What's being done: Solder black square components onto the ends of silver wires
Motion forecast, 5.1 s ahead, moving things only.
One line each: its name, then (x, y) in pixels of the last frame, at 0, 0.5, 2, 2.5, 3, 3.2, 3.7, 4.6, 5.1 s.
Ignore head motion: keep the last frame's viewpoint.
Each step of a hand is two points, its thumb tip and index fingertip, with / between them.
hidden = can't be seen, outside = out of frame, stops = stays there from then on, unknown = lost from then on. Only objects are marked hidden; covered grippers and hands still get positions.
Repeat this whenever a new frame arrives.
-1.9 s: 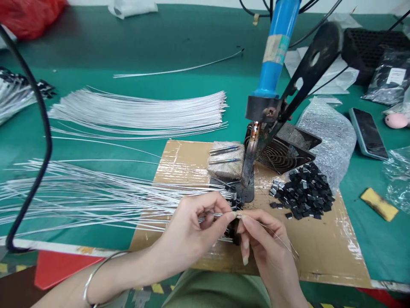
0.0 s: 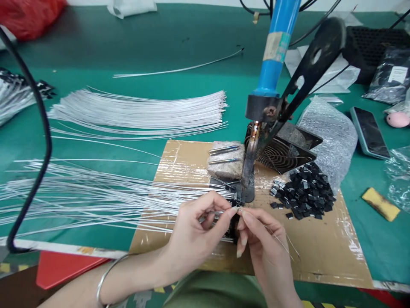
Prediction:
thin solder wire: (278, 237) (279, 237) (317, 241) (284, 232) (284, 243) (283, 247) (278, 244) (274, 234) (275, 233)
pair of silver wires: (135, 195) (135, 195) (136, 193) (138, 191) (138, 192) (139, 190) (140, 187) stops
black square component: (290, 215) (290, 215) (275, 215) (240, 212) (240, 211) (239, 206) (238, 200) (238, 189) (238, 189)
left hand: (235, 210)/(229, 218) (233, 210)/(229, 220) (233, 205)/(232, 213) (239, 207)/(234, 217) (239, 208)/(235, 217) (238, 206)/(234, 213) (239, 197)/(234, 206) (238, 187)/(235, 196) (238, 187)/(234, 196)
right hand: (244, 213)/(238, 215) (246, 213)/(238, 219) (276, 212)/(278, 212) (244, 207)/(244, 212) (261, 203)/(243, 205) (271, 212)/(260, 195) (261, 214)/(258, 226) (252, 208)/(256, 218) (253, 207)/(257, 219)

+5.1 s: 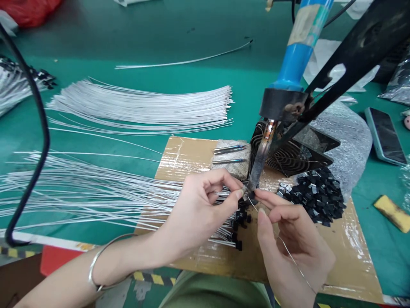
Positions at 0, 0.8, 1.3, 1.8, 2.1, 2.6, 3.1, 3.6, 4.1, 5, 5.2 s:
thin solder wire: (284, 245) (284, 246) (283, 247) (283, 247) (283, 247) (283, 248) (283, 248) (282, 250) (279, 252) stops
left hand: (244, 191)/(240, 201) (242, 193)/(240, 202) (241, 193)/(239, 202) (242, 193)/(240, 200) (243, 194)/(241, 202) (242, 194)/(240, 202) (240, 194)/(240, 203) stops
right hand: (260, 213)/(265, 227) (258, 212)/(262, 224) (258, 214)/(261, 225) (257, 214)/(259, 225) (257, 213)/(260, 223) (256, 213)/(260, 222) (256, 212)/(259, 222) (255, 213)/(259, 222) (256, 211)/(257, 221) (255, 209)/(256, 217) (255, 209)/(256, 218)

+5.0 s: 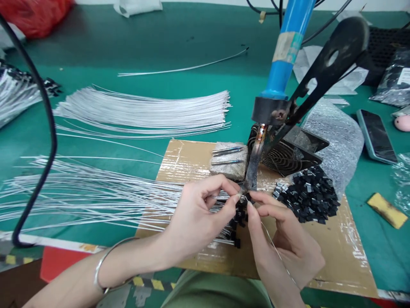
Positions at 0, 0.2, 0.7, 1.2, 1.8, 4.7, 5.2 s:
pair of silver wires: hidden hidden hidden hidden hidden (120, 143) (105, 144)
left hand: (236, 197)/(237, 204) (236, 195)/(239, 202) (237, 196)/(238, 201) (238, 196)/(238, 201) (237, 195)/(238, 202) (196, 134)/(193, 135) (178, 118)/(174, 120)

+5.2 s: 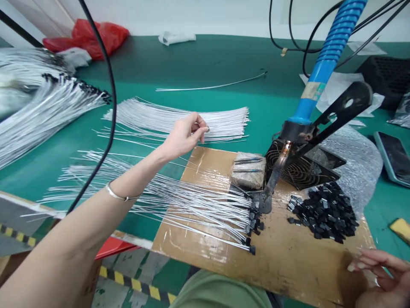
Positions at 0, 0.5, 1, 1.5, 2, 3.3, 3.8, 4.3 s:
thin solder wire: hidden hidden (285, 259) (283, 259) (301, 257) (297, 249) stops
pair of silver wires: (151, 146) (157, 164) (174, 181) (181, 180) (180, 187) (176, 193) stops
left hand: (207, 129)/(203, 131) (208, 193)/(201, 199) (220, 208)/(213, 215) (254, 225)/(248, 235) (261, 213)/(250, 221) (257, 217)/(250, 226) (257, 217)/(251, 225) (255, 210)/(252, 217)

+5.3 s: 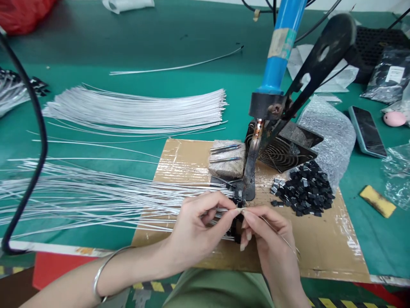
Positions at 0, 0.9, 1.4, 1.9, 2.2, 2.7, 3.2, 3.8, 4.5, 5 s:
thin solder wire: (277, 232) (277, 233) (279, 242) (312, 249) (310, 250) (302, 236) (281, 238) (281, 238) (281, 242) (287, 240)
pair of silver wires: (138, 197) (138, 196) (139, 196) (138, 193) (138, 191) (139, 190) (140, 190) (143, 189) (145, 184) (145, 183)
black square component: (275, 203) (275, 203) (275, 203) (275, 203) (272, 205) (270, 208) (242, 209) (242, 208) (242, 198) (241, 195)
left hand: (234, 207)/(235, 219) (234, 205)/(233, 216) (235, 207)/(234, 217) (235, 204)/(235, 206) (235, 204)/(234, 208) (234, 202)/(232, 208) (243, 207)/(238, 215) (243, 204)/(238, 213) (242, 195)/(236, 202) (240, 191)/(236, 198)
right hand: (246, 213)/(243, 217) (247, 212)/(241, 212) (247, 212)/(241, 212) (276, 204)/(275, 201) (273, 203)/(275, 210) (268, 207)/(271, 205) (247, 207)/(243, 205) (247, 204)/(240, 205) (266, 207)/(261, 221) (261, 205)/(263, 220)

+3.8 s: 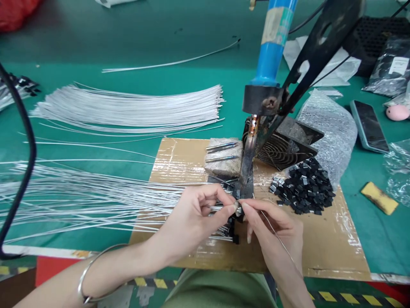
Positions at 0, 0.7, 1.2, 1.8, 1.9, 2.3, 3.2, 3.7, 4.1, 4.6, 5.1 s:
pair of silver wires: (133, 192) (135, 187) (135, 186) (136, 184) (136, 184) (137, 183) (134, 184) stops
black square component: (239, 210) (239, 198) (238, 195) (238, 189) stops
left hand: (240, 205)/(235, 214) (239, 196)/(233, 203) (237, 191)/(232, 198) (237, 190)/(234, 192) (237, 189)/(234, 193) (238, 187)/(235, 193) (237, 187)/(233, 193) (238, 187)/(234, 194) stops
right hand: (245, 204)/(237, 206) (264, 207)/(260, 222) (259, 206)/(261, 220) (256, 201)/(260, 216) (256, 202)/(259, 217) (258, 201)/(262, 218) (256, 204)/(259, 219) (256, 203)/(256, 219) stops

